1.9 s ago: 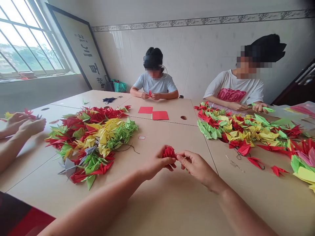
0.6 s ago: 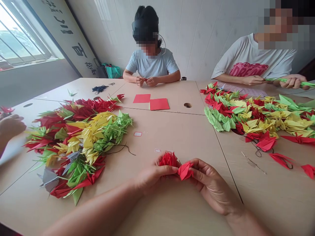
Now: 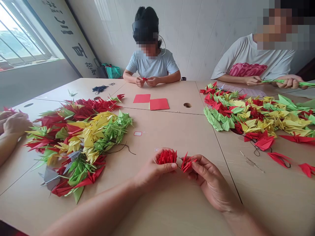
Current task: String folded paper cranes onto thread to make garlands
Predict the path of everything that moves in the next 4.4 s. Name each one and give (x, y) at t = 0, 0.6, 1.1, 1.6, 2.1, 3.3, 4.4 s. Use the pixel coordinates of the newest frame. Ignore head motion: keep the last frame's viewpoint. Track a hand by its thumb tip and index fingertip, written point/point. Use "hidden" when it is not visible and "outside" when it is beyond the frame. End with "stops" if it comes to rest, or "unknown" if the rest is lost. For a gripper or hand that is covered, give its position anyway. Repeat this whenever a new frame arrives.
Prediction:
right hand: (192, 161)/(191, 161) (194, 158)/(191, 159) (186, 164)/(182, 163) (186, 165)/(184, 167) (187, 170)/(186, 169) (187, 165)/(186, 155) (186, 166)/(185, 161)

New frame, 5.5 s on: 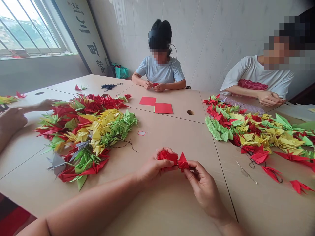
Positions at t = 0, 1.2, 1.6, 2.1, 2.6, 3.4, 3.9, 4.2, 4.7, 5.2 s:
string of red paper cranes: (173, 159) (173, 165) (174, 167) (172, 171) (174, 162) (172, 161) (174, 164) (175, 165) (174, 166) (175, 163)
left hand: (175, 163)/(173, 154) (179, 163)/(176, 163) (174, 157)/(178, 161) (174, 163)/(173, 164) (173, 160)/(175, 156) (175, 159)/(175, 157) (177, 164)/(175, 161) (173, 155)/(175, 159) (178, 164)/(174, 160) (174, 160)/(173, 155)
right hand: (185, 168)/(182, 166) (182, 172)/(181, 165) (184, 170)/(183, 165) (181, 178)/(176, 167) (186, 169)/(183, 167) (182, 172)/(178, 170) (181, 173)/(179, 164) (183, 170)/(180, 167) (182, 174)/(178, 167) (184, 172)/(181, 166)

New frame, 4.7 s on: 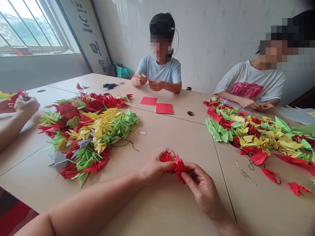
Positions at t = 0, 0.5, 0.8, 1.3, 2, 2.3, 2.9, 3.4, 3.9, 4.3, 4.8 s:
left hand: (179, 164)/(175, 159) (175, 160)/(174, 154) (174, 157)/(171, 153) (176, 159)/(174, 160) (175, 155)/(178, 163) (175, 156)/(176, 163) (176, 163)/(173, 161) (176, 163)/(172, 161) (176, 159)/(173, 161) (174, 154)/(174, 158) (176, 163)/(175, 157)
right hand: (183, 173)/(179, 166) (185, 171)/(182, 166) (186, 167)/(183, 163) (181, 173)/(178, 168) (183, 170)/(182, 167) (183, 170)/(183, 168) (180, 176)/(176, 164) (180, 175)/(176, 162) (179, 176)/(174, 170) (182, 174)/(179, 169) (188, 166)/(186, 159)

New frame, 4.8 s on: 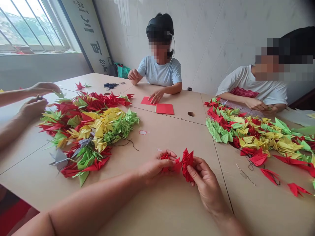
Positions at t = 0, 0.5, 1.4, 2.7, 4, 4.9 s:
string of red paper cranes: (181, 165) (179, 162) (176, 164) (175, 165) (180, 169) (179, 172)
left hand: (176, 163)/(175, 157) (170, 154)/(169, 146) (173, 153)/(171, 154) (173, 153)/(169, 155) (181, 166)/(173, 159) (177, 161)/(177, 164)
right hand: (188, 166)/(186, 159) (184, 170)/(182, 165) (181, 173)/(179, 169) (180, 174)/(175, 170) (181, 169)/(177, 162) (182, 174)/(180, 166)

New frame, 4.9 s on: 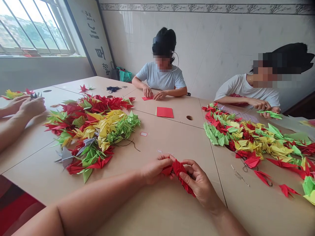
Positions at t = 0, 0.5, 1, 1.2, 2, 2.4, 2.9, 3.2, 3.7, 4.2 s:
string of red paper cranes: (178, 170) (176, 172) (183, 166) (184, 165) (177, 167) (177, 166) (178, 170) (179, 172) (186, 168) (186, 166)
left hand: (176, 160)/(176, 164) (178, 159)/(176, 165) (174, 161)/(173, 153) (173, 156)/(172, 152) (175, 156)/(171, 155) (175, 158)/(172, 158) (178, 161)/(173, 161) (179, 162)/(173, 162) (183, 175)/(182, 162) (175, 156)/(173, 151)
right hand: (180, 172)/(179, 165) (178, 175)/(173, 172) (186, 165)/(183, 163) (185, 166)/(183, 164) (179, 174)/(175, 174) (178, 173)/(175, 172) (178, 171)/(177, 164) (178, 169)/(174, 168) (187, 164)/(184, 162) (186, 162)/(184, 163)

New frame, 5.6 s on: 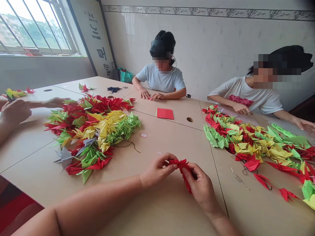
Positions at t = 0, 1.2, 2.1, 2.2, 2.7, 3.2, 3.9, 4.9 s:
string of red paper cranes: (184, 168) (181, 169) (180, 169) (180, 168) (182, 170) (181, 171) (177, 174) (176, 171)
left hand: (179, 165)/(178, 165) (176, 158)/(178, 161) (176, 166)/(178, 167) (176, 164)/(179, 165) (180, 165)/(177, 164) (180, 170)/(176, 167) (176, 166)/(180, 161) (173, 160)/(179, 159)
right hand: (183, 168)/(180, 167) (181, 172)/(178, 171) (182, 172)/(176, 169) (181, 171)/(177, 168) (182, 169)/(180, 170) (181, 169)/(180, 170) (179, 172)/(177, 169) (177, 169)/(175, 160)

